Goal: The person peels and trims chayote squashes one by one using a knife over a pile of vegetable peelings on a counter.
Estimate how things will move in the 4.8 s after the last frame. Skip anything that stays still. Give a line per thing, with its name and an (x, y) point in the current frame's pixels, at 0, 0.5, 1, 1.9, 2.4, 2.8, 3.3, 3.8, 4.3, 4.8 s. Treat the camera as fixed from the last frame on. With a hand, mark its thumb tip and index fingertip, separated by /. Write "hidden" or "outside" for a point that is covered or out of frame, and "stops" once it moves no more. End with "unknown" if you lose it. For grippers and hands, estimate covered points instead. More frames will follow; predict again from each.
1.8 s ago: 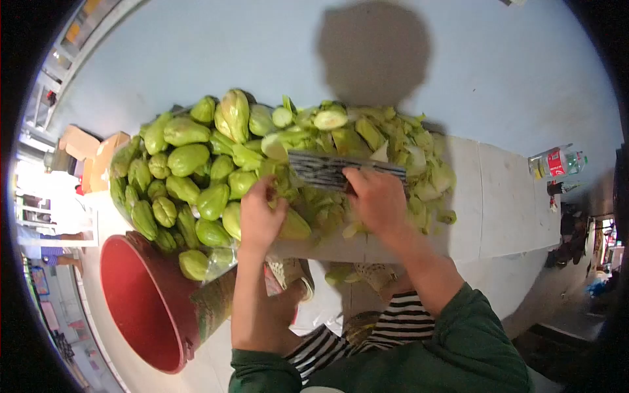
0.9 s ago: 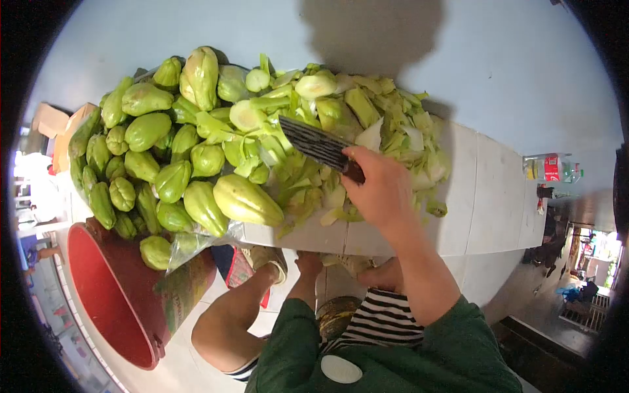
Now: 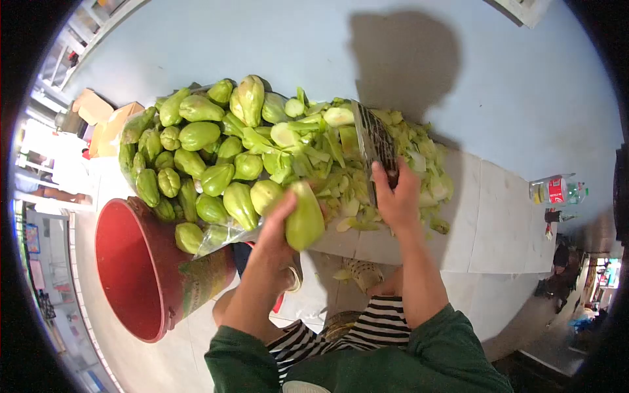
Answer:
cleaver with black striped blade: (374, 147) (307, 187) (301, 198) (314, 198) (306, 199) (308, 201) (308, 199) (331, 181) (335, 171) (327, 164)
partly peeled chayote: (304, 216) (251, 173) (247, 179) (248, 176) (248, 177) (254, 178) (255, 179) (270, 179) (285, 174) (294, 176)
left hand: (292, 194)/(310, 188) (230, 162)/(252, 149) (231, 161)/(240, 161) (232, 159)/(241, 156) (236, 157)/(246, 157) (244, 154)/(254, 152) (245, 153)/(257, 152) (273, 160)/(284, 158) (288, 160)/(298, 155) (289, 160)/(296, 155)
right hand: (376, 164)/(381, 168) (314, 209)/(331, 212) (308, 217)/(322, 217) (314, 218)/(327, 217) (310, 217)/(323, 216) (309, 217)/(322, 217) (307, 217)/(322, 217) (332, 200)/(338, 201) (332, 195)/(338, 198) (323, 203)/(325, 201)

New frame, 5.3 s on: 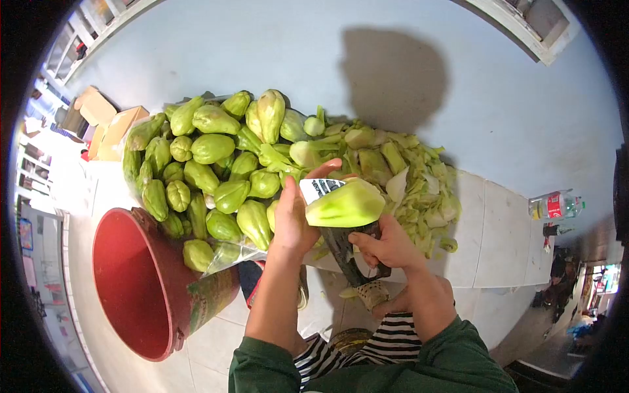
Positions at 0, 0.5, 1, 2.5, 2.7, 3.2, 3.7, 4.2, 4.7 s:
cleaver with black striped blade: (342, 234) (339, 231) (330, 233) (384, 169) (348, 196) (346, 201) (346, 201) (344, 192) (351, 185)
partly peeled chayote: (345, 203) (341, 199) (340, 197) (279, 182) (287, 182) (292, 187) (302, 190) (320, 199) (324, 197)
left hand: (281, 171)/(335, 162) (302, 174)/(340, 163) (287, 171)/(329, 161) (254, 166)/(281, 155) (251, 160)/(292, 154) (257, 159)/(299, 163) (270, 160)/(301, 157) (295, 161)/(328, 161) (302, 167)/(332, 162)
right hand: (350, 237)/(352, 231) (343, 237)/(350, 242) (339, 233)/(342, 227) (393, 176)/(394, 191) (361, 202)/(367, 216) (357, 210)/(362, 218) (356, 208)/(364, 219) (353, 203)/(355, 214) (346, 216)/(350, 206)

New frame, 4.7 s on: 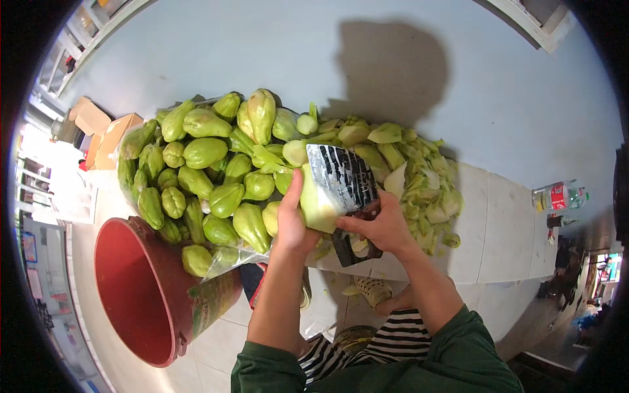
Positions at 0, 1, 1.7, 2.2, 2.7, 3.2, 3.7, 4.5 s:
cleaver with black striped blade: (344, 187) (336, 186) (418, 139) (397, 151) (328, 209) (291, 233) (294, 229) (299, 216)
partly peeled chayote: (316, 200) (320, 197) (280, 190) (353, 200) (283, 180) (264, 188) (278, 187) (297, 187)
left hand: (291, 170)/(324, 163) (298, 174)/(312, 170) (240, 178)/(276, 161) (351, 213)/(365, 167) (244, 173)/(275, 150) (222, 193)/(253, 162) (240, 195)/(270, 163) (270, 190)/(288, 163)
right hand: (339, 219)/(345, 208) (337, 219)/(350, 205) (395, 166)/(410, 165) (391, 178)/(394, 179) (342, 229)/(352, 221) (325, 254)/(328, 245) (326, 252)/(331, 243) (330, 246)/(335, 238)

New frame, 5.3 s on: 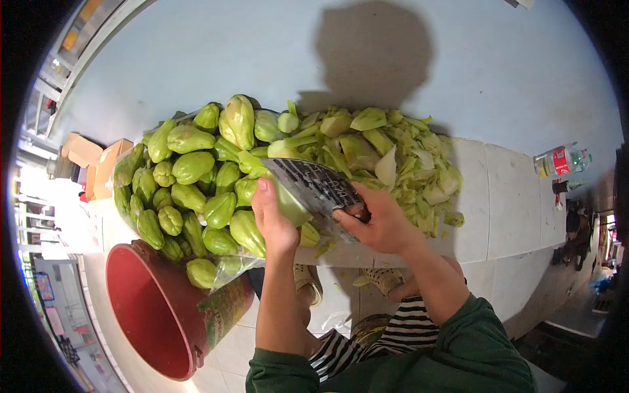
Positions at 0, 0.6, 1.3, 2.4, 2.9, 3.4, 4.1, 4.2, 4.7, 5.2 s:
cleaver with black striped blade: (316, 192) (328, 190) (335, 190) (338, 196) (337, 195) (341, 186) (343, 191) (343, 192) (339, 192) (344, 189)
partly peeled chayote: (290, 203) (279, 195) (284, 197) (279, 196) (284, 197) (290, 194) (283, 196) (284, 196) (296, 200) (289, 196)
left hand: (250, 184)/(268, 171) (237, 181)/(270, 160) (240, 182)/(273, 165) (232, 179)/(272, 164) (238, 182)/(271, 166) (246, 180)/(279, 164) (238, 179)/(283, 164) (238, 178)/(281, 164) (258, 179)/(290, 166) (245, 178)/(285, 164)
right hand: (339, 215)/(345, 199) (344, 209)/(346, 204) (349, 206)/(358, 208) (352, 210)/(362, 212) (351, 209)/(361, 212) (353, 201)/(362, 206) (357, 204)/(365, 208) (356, 204)/(364, 208) (351, 206)/(361, 210) (358, 202)/(367, 207)

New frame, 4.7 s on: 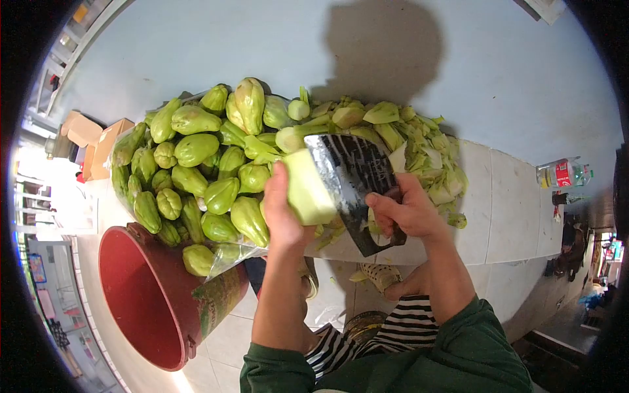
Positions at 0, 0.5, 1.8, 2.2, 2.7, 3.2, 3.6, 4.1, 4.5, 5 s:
cleaver with black striped blade: (354, 183) (359, 180) (350, 181) (348, 178) (363, 169) (346, 184) (347, 180) (350, 169) (343, 169) (343, 169)
partly peeled chayote: (309, 188) (303, 184) (310, 188) (314, 190) (310, 183) (303, 185) (310, 189) (323, 193) (321, 196) (319, 179)
left hand: (271, 163)/(304, 153) (258, 161)/(301, 149) (271, 163)/(303, 150) (278, 162)/(309, 152) (272, 159)/(305, 148) (268, 160)/(294, 149) (273, 164)/(306, 148) (296, 159)/(330, 159) (295, 163)/(323, 156) (303, 165)/(312, 145)
right hand: (366, 198)/(375, 203) (373, 194)/(381, 200) (364, 197)/(376, 207) (362, 195)/(372, 207) (373, 188)/(382, 198) (360, 202)/(369, 202) (361, 196)/(370, 205) (361, 189)/(372, 201) (348, 199)/(357, 200) (341, 211)/(354, 196)

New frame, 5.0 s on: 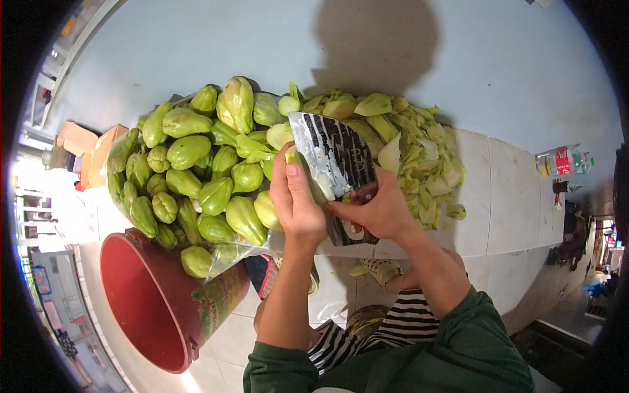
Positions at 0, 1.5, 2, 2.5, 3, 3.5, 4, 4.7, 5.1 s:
cleaver with black striped blade: (332, 165) (382, 143) (369, 153) (351, 158) (331, 194) (332, 175) (330, 199) (345, 157) (349, 157)
partly peeled chayote: (307, 177) (283, 170) (274, 168) (272, 182) (299, 170) (297, 189) (298, 175) (297, 191) (312, 192)
left hand: (288, 163)/(299, 142) (307, 160)/(290, 143) (289, 150)/(281, 146) (221, 162)/(276, 143) (313, 187)/(302, 157) (314, 192)/(301, 168) (312, 193)/(298, 162) (300, 193)/(290, 149) (311, 204)/(323, 153)
right hand: (331, 208)/(345, 192) (372, 178)/(387, 175) (359, 192)/(379, 185) (362, 184)/(379, 180) (363, 209)/(369, 193) (364, 200)/(367, 189) (359, 207)/(364, 195) (370, 178)/(375, 168) (374, 179)/(379, 168)

